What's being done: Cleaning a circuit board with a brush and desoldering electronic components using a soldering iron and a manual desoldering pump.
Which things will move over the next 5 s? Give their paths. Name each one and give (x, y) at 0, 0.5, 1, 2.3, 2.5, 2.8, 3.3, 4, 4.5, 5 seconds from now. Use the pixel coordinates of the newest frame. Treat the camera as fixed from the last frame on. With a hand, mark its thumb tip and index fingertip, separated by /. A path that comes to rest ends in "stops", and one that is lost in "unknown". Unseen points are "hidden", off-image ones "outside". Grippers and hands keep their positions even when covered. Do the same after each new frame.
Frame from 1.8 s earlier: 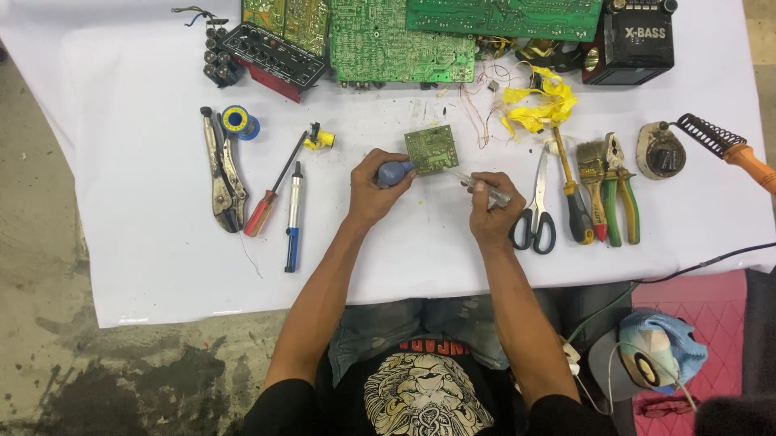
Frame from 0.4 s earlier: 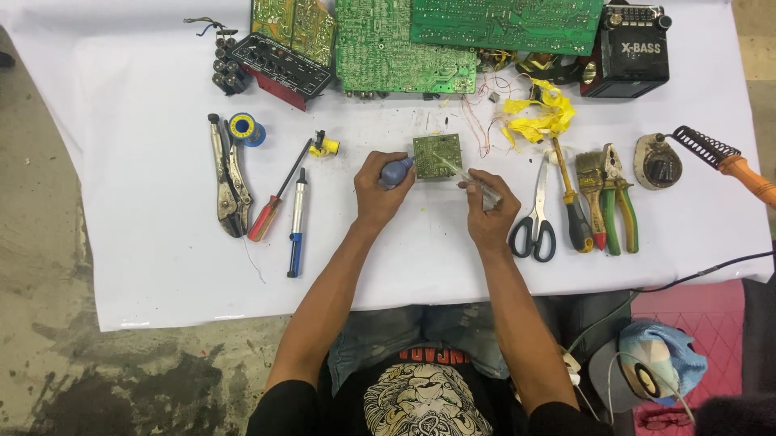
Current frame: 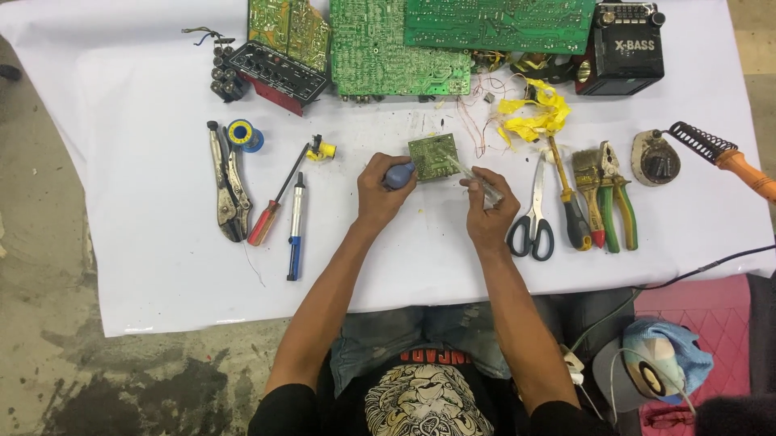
clear-handled tester screwdriver: (477, 180) (484, 185) (485, 182) (469, 181) (460, 184) (471, 175) (467, 185) (483, 188) stops
right hand: (472, 180)/(471, 172) (478, 179)/(474, 173) (481, 177)/(478, 171) (465, 179)/(466, 170) (454, 185)/(455, 174) (466, 178)/(468, 165) (462, 184)/(459, 179) (482, 181)/(476, 180) stops

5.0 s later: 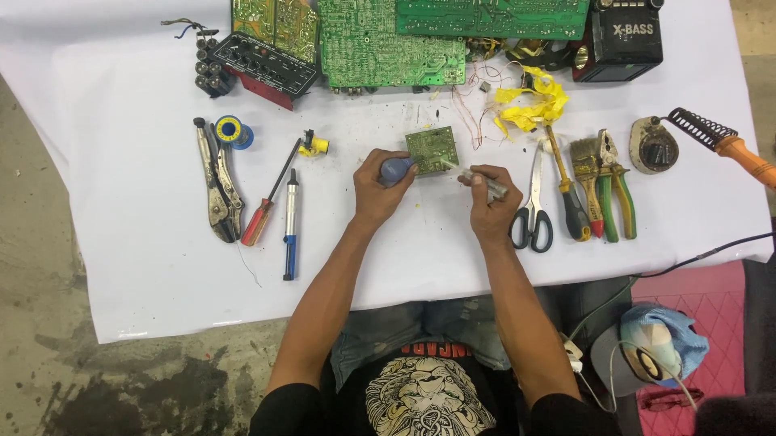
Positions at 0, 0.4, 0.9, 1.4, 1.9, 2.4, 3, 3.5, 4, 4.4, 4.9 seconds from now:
clear-handled tester screwdriver: (479, 179) (487, 175) (487, 172) (481, 174) (481, 180) (486, 179) (480, 175) (482, 170) (478, 178) (486, 177) (479, 197)
right hand: (476, 173)/(469, 172) (489, 169)/(481, 167) (488, 167)/(482, 163) (479, 171)/(475, 166) (477, 174)/(472, 174) (483, 171)/(477, 171) (480, 170)/(476, 167) (481, 169)/(479, 162) (472, 172)/(472, 170) (485, 171)/(481, 170) (474, 188)/(471, 188)

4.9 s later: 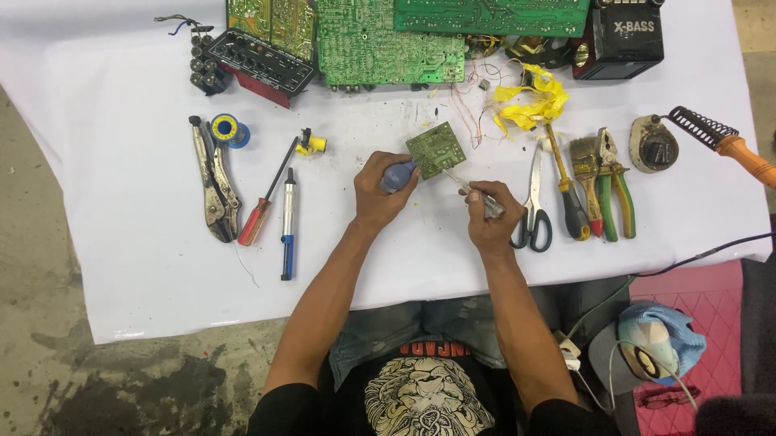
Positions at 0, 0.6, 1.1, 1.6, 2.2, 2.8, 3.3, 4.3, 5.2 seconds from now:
blue-handled screwdriver: (396, 176) (399, 175) (402, 179) (400, 179) (404, 183) (404, 183) (394, 171) (401, 155) (403, 158)
clear-handled tester screwdriver: (478, 196) (485, 191) (486, 195) (483, 192) (479, 181) (481, 160) (481, 172) (484, 166) (482, 180)
left hand: (418, 170)/(409, 159) (419, 172)/(410, 162) (423, 177)/(415, 165) (420, 175)/(413, 164) (426, 180)/(418, 170) (425, 179)/(418, 168) (414, 167)/(405, 155) (422, 151)/(413, 141) (423, 155)/(414, 144)
right hand: (473, 188)/(470, 187) (483, 182)/(478, 182) (485, 187)/(480, 190) (480, 185)/(476, 186) (476, 173)/(471, 175) (482, 153)/(477, 153) (479, 164)/(478, 162) (476, 163)/(479, 148) (476, 172)/(473, 167)

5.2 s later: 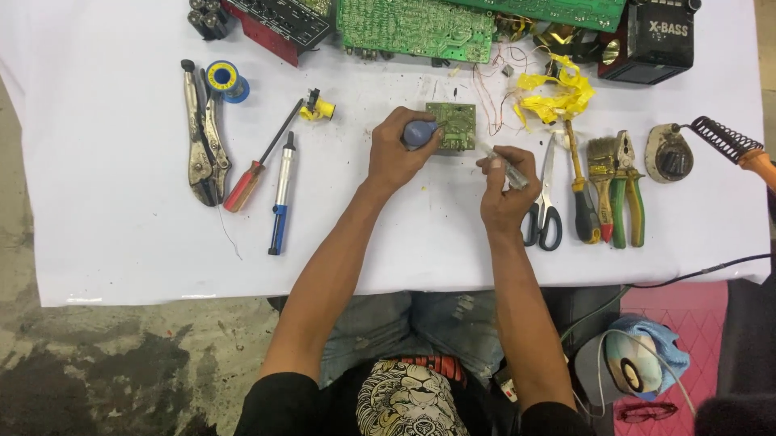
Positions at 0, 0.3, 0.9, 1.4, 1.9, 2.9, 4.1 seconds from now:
blue-handled screwdriver: (418, 133) (419, 134) (408, 127) (411, 133) (418, 132) (424, 118) (423, 120)
clear-handled tester screwdriver: (502, 166) (501, 165) (493, 165) (504, 158) (461, 138) (507, 139) (512, 140)
right hand: (497, 157)/(493, 152) (494, 156)/(491, 150) (487, 159)/(485, 153) (501, 159)/(498, 144) (451, 140)/(445, 132) (500, 131)/(489, 126) (508, 131)/(502, 129)

